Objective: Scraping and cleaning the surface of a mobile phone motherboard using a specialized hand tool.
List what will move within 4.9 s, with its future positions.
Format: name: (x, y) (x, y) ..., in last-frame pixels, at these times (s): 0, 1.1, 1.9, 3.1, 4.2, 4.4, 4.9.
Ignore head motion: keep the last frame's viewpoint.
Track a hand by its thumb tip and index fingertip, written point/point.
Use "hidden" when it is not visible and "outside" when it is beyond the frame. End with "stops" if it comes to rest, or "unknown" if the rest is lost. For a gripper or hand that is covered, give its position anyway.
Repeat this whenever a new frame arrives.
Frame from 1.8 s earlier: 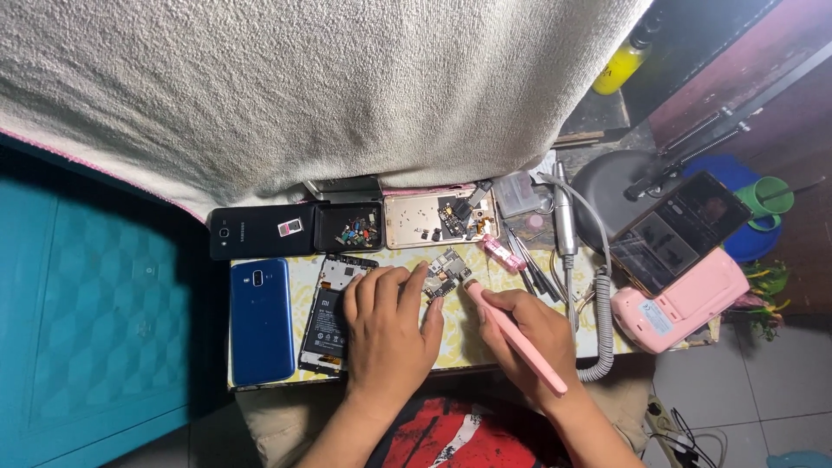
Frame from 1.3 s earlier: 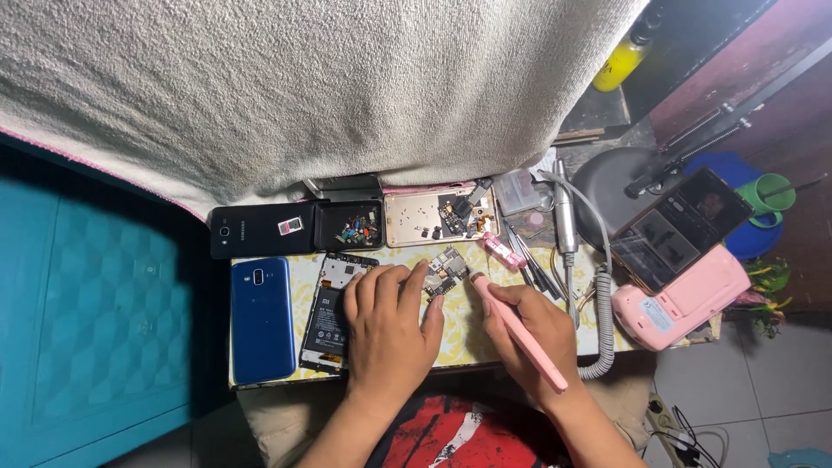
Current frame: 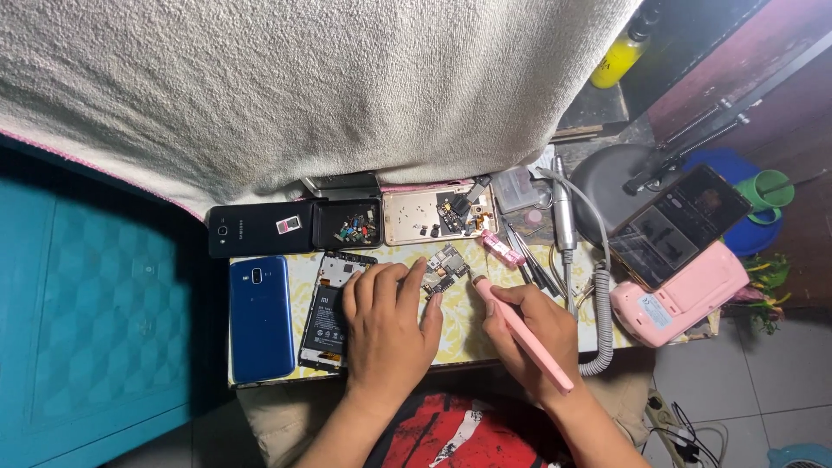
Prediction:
pink rotary pen tool: (523, 334) (520, 356) (523, 355) (524, 354) (524, 353) stops
thin metal tool bit: (471, 272) (455, 295) (455, 298) (455, 299) (458, 296) (457, 295) (465, 285)
left hand: (436, 296)/(423, 262) (432, 294)/(427, 260) (437, 302)/(433, 265) (433, 305)/(434, 268) stops
right hand: (491, 306)/(498, 299) (480, 329)/(486, 310) (481, 332)/(487, 313) (480, 332)/(483, 314) (481, 330)/(480, 310) (480, 330)/(481, 312) (484, 321)/(489, 302)

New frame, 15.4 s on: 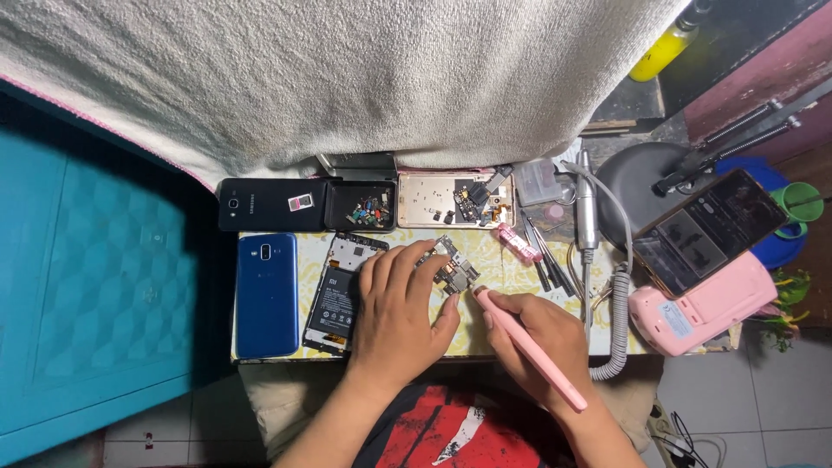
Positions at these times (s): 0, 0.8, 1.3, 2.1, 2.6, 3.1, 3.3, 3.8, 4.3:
pink rotary pen tool: (529, 348) (535, 339) (529, 340) (522, 337) stops
thin metal tool bit: (471, 283) (468, 277) (467, 275) (461, 271) (460, 271) (456, 272) stops

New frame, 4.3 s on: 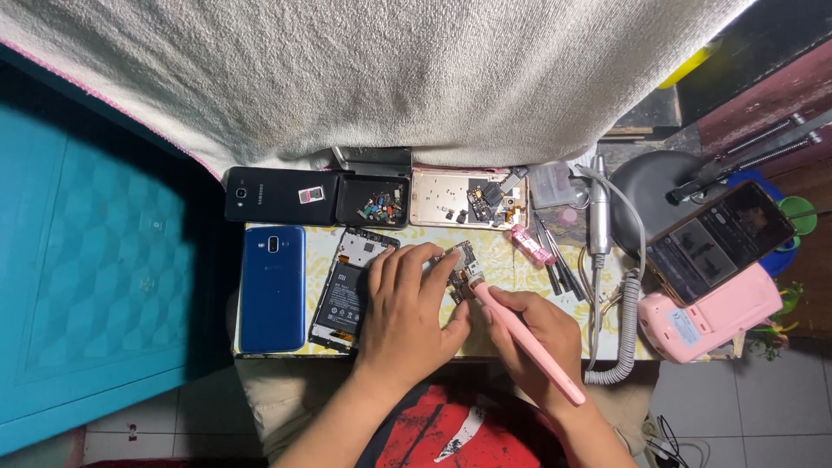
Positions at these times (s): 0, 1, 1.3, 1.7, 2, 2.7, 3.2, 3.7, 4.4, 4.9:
pink rotary pen tool: (526, 342) (559, 336) (573, 351) (439, 321) (444, 324) (448, 350) (447, 345) (456, 353) stops
small pink brush: (530, 246) (530, 246) (530, 246) (530, 246) (527, 252) (502, 286) (526, 282) (531, 273) (531, 280) (519, 258)
thin metal tool bit: (467, 277) (491, 264) (514, 258) (420, 240) (459, 262) (478, 288) (496, 294) (500, 294) (501, 296) (484, 297)
left hand: (463, 301)/(455, 256) (465, 300)/(453, 258) (505, 342)/(487, 313) (436, 285)/(459, 279) (451, 316)/(474, 288) (465, 327)/(489, 307) (469, 348)/(473, 300) (478, 338)/(504, 321) (474, 349)/(476, 311) (468, 335)/(497, 326)
right hand: (490, 316)/(496, 298) (521, 300)/(522, 289) (557, 349)/(542, 292) (529, 359)/(526, 282) (540, 263)/(553, 258) (520, 300)/(523, 296) (545, 303)/(547, 295) (550, 295)/(551, 289) (539, 297)/(548, 296) (534, 302)/(548, 301)

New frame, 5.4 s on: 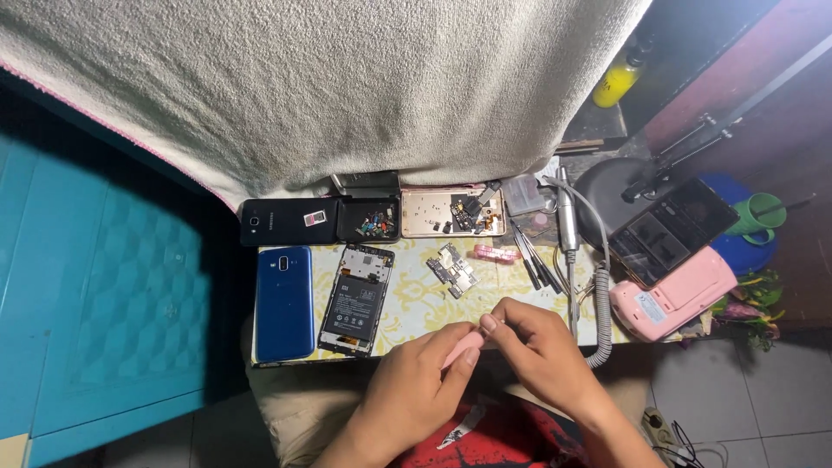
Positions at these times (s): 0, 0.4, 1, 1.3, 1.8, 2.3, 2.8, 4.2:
pink rotary pen tool: (443, 361) (440, 360) (460, 354) (482, 335) (455, 320) (469, 334) (485, 331) (553, 219)
small translucent pink cap: (539, 220) (539, 220) (539, 220) (539, 220) (520, 249) (496, 286) (466, 261) (544, 177)
left hand: (473, 353)/(476, 331) (467, 349)/(475, 330) (452, 319)/(459, 318) (464, 296)/(472, 289) (466, 297)/(480, 286) (479, 311)/(497, 315) (471, 282)/(489, 280) (461, 303)/(452, 244)
right hand: (484, 320)/(494, 345) (497, 300)/(516, 331) (547, 250)/(546, 222) (523, 319)/(509, 308) (539, 222)/(552, 231) (507, 287)/(498, 284) (494, 354)/(502, 334) (511, 255)/(509, 249)

